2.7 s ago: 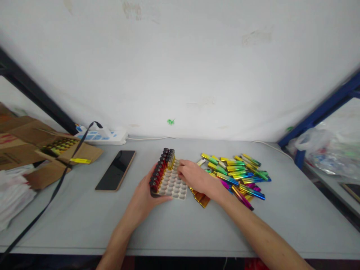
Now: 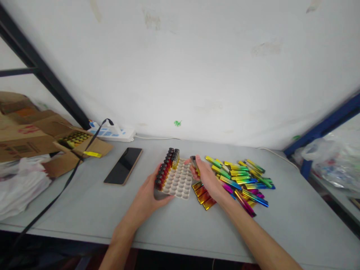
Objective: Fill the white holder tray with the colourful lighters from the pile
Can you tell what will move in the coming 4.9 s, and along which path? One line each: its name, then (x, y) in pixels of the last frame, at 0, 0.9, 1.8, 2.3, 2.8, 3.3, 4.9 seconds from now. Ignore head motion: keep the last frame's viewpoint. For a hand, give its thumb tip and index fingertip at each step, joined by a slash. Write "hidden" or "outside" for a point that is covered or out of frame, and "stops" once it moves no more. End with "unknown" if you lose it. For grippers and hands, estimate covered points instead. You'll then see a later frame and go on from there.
gold and silver lighter: (195, 166) (175, 166) stops
gold and silver lighter: hidden hidden hidden hidden (225, 160) (223, 158) (196, 162)
right hand: (195, 154)/(187, 167) (174, 165)/(174, 165) (170, 165)/(174, 166) (170, 164)/(176, 170) (215, 159)/(214, 161) (225, 160)/(226, 160) (193, 158)/(192, 163)

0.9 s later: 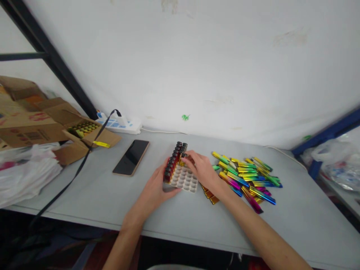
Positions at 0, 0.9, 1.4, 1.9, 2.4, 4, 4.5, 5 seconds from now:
gold and silver lighter: hidden hidden hidden (232, 157) (230, 155) (204, 157) (184, 161) (179, 160)
right hand: (182, 159)/(181, 159) (177, 159)/(180, 160) (177, 158)/(183, 164) (222, 155)/(221, 157) (231, 157)/(232, 156) (201, 152)/(199, 158) (186, 158)/(186, 161) (177, 164)/(181, 164)

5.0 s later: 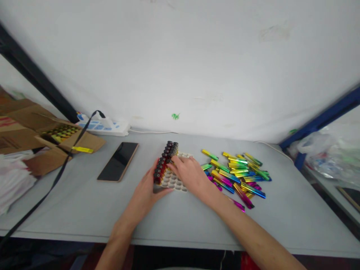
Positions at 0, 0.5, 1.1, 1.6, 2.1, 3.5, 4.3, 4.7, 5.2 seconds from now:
gold and silver lighter: hidden hidden (252, 158) (227, 152) (203, 149) (195, 168) (189, 164) (175, 169) (171, 166)
right hand: (168, 166)/(172, 165) (222, 151)/(221, 152) (246, 154)/(243, 154) (227, 154)/(227, 154) (203, 148)/(201, 149) (192, 156)/(195, 173) (189, 154)/(181, 164) (172, 164)/(174, 165) (170, 169)/(174, 169)

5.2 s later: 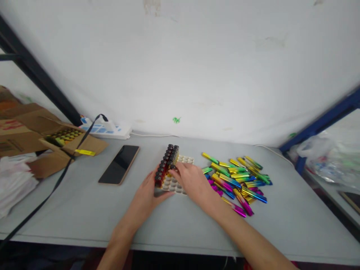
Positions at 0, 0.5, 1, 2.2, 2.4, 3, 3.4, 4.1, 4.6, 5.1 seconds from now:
gold and silver lighter: (234, 163) (234, 163) (236, 163) (198, 164) (196, 168) (197, 169) (181, 172) (170, 177) (168, 173) (168, 173)
right hand: (170, 172)/(174, 172) (203, 163)/(205, 167) (238, 165)/(238, 167) (192, 161)/(196, 172) (188, 162)/(200, 179) (189, 167)/(198, 181) (178, 172)/(185, 179) (169, 177)/(174, 179) (187, 172)/(193, 175) (240, 161)/(241, 162)

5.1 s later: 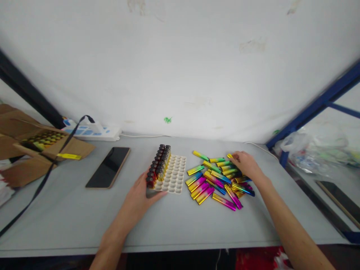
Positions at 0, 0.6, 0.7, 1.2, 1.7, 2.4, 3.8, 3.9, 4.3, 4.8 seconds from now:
gold and silver lighter: (232, 157) (186, 154) (188, 159) (185, 162) (188, 169) (173, 171) (159, 177) stops
gold and silver lighter: (241, 159) (241, 159) (241, 159) (241, 159) (241, 159) (241, 159) (241, 159) (241, 159) (238, 158) (215, 149)
right hand: (231, 158)/(232, 159) (187, 153)/(184, 150) (183, 158)/(185, 158) (181, 161)/(186, 173) (179, 167)/(190, 179) (171, 171)/(177, 178) (224, 160)/(223, 163) (239, 156)/(238, 156) (234, 159)/(234, 159) (212, 152)/(210, 150)

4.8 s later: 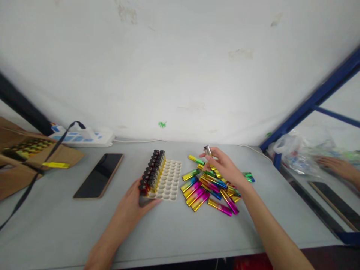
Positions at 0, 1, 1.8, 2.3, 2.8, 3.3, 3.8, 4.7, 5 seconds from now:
gold and silver lighter: (209, 154) (178, 171) (166, 182) (158, 191) (152, 191) stops
right hand: (207, 157)/(205, 155) (168, 169)/(178, 181) (160, 181)/(171, 188) (148, 196)/(159, 197) (145, 200)/(159, 197) (215, 179)/(216, 180) (216, 175)/(216, 174) (212, 178)/(213, 175) (199, 174)/(195, 172)

